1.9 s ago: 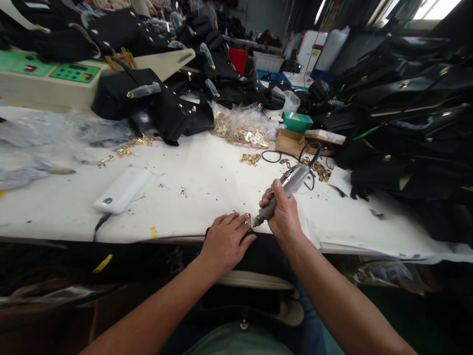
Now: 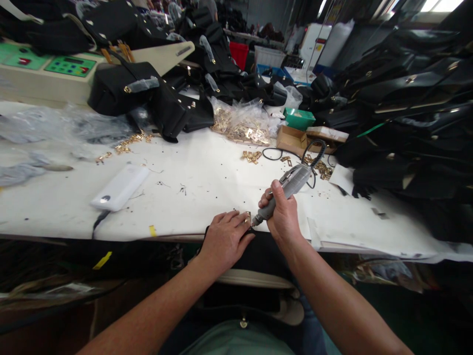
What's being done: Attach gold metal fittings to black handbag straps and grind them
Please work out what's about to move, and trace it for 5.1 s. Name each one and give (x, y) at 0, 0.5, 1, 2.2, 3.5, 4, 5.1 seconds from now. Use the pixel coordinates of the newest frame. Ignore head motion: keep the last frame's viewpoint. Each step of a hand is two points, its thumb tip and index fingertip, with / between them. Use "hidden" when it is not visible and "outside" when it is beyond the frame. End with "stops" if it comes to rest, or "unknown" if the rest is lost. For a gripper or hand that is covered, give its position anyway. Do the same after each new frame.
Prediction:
grey corded electric rotary tool: (285, 191) (285, 192) (285, 192) (276, 178) (270, 182) (285, 185) (283, 193)
right hand: (276, 182)/(273, 191) (277, 181)/(274, 191) (277, 180)/(275, 191) (261, 174)/(259, 185) (248, 183)/(252, 192) (271, 177)/(270, 190) (270, 183)/(268, 198)

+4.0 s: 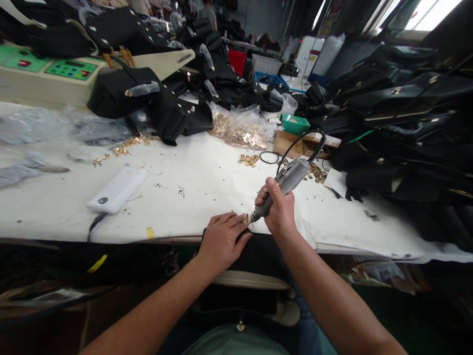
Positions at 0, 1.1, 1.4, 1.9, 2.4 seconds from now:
grey corded electric rotary tool: (282, 187) (280, 195) (280, 195) (286, 189) (272, 191)
right hand: (268, 179)/(267, 193) (267, 186)/(266, 200) (266, 187)/(265, 200) (272, 181)/(270, 195) (254, 187)/(254, 200)

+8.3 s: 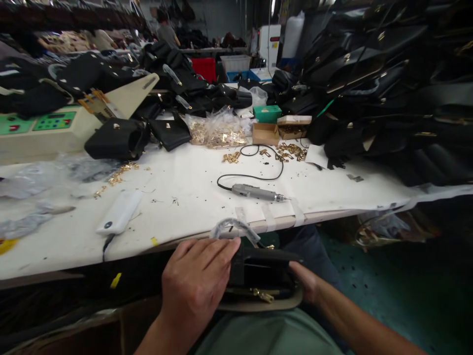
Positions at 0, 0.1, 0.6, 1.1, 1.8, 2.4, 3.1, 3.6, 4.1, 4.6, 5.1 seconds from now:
black handbag with beige lining: (255, 276) (251, 281) (234, 275) (231, 276) (231, 279) (231, 276) (242, 259) (244, 236) (247, 225) (248, 222) (245, 231)
gold rectangular metal fitting: hidden hidden hidden hidden hidden hidden hidden hidden hidden (236, 150) (228, 166)
left hand: (228, 259)/(244, 245) (226, 253)/(241, 240) (232, 246)/(237, 235) (228, 246)/(234, 238) (228, 243)/(236, 239) (231, 240)/(240, 236) (230, 237)/(215, 255) (231, 215)/(227, 225) (230, 214)/(228, 218) (229, 216)/(229, 217) (227, 210)/(229, 216)
right hand: (275, 260)/(273, 264) (276, 259)/(276, 263) (238, 263)/(230, 240) (235, 255)/(229, 240) (234, 254)/(233, 241) (238, 247)/(240, 246) (301, 240)/(300, 221) (260, 233)/(251, 241) (237, 157)/(238, 155) (235, 157)/(237, 154) (235, 172)/(232, 175)

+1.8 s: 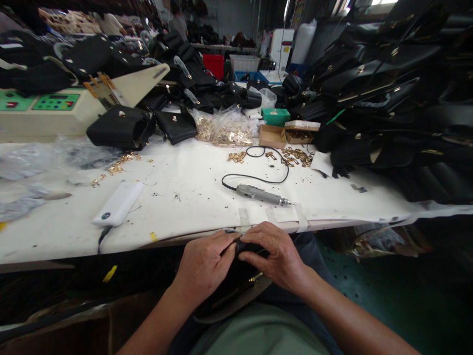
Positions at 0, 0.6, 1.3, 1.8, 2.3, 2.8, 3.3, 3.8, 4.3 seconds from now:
black handbag with beige lining: (236, 282) (237, 279) (249, 262) (248, 237) (250, 226) (251, 224) (249, 233) (243, 252) (244, 250)
gold rectangular metal fitting: hidden hidden hidden hidden hidden (243, 149) (238, 165) (234, 201) (234, 203)
left hand: (234, 244)/(242, 241) (237, 241)/(245, 238) (237, 238)/(220, 256) (235, 216)/(231, 225) (233, 214)/(232, 218) (233, 216)/(232, 217) (232, 210)/(234, 216) (232, 208)/(235, 210) (232, 206)/(234, 201)
right hand: (241, 257)/(241, 242) (246, 250)/(248, 249) (308, 247)/(306, 228) (266, 236)/(255, 244) (245, 157)/(245, 155) (241, 156)/(244, 153) (244, 171)/(241, 175) (236, 201)/(236, 199) (238, 203)/(236, 202)

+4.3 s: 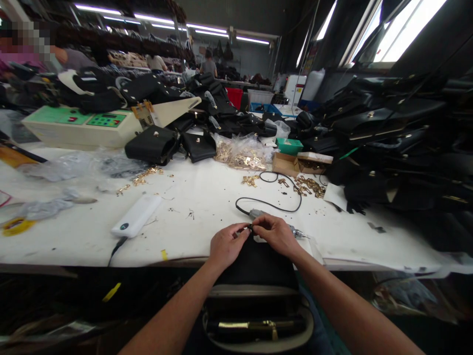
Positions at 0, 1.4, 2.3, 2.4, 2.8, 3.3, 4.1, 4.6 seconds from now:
left hand: (247, 231)/(248, 226) (247, 226)/(249, 229) (247, 244)/(252, 240) (246, 244)/(252, 240) (248, 245)/(251, 242) (247, 246)/(251, 239) (250, 249)/(251, 241) (250, 249)/(250, 242)

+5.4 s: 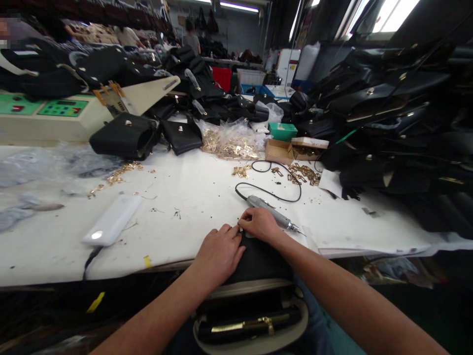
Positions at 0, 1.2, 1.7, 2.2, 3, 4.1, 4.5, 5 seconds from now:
black handbag with beige lining: (251, 284) (261, 255) (262, 253) (262, 250) (252, 282) (249, 283) (252, 279) (253, 267)
gold metal fitting backplate: hidden hidden hidden hidden (245, 216) (240, 229) stops
right hand: (243, 222)/(242, 224) (260, 212)/(256, 208) (297, 179)/(295, 178) (294, 177)/(293, 177) (248, 216)/(246, 218) (240, 222)/(238, 220) (241, 220)/(237, 219) (243, 221)/(241, 224)

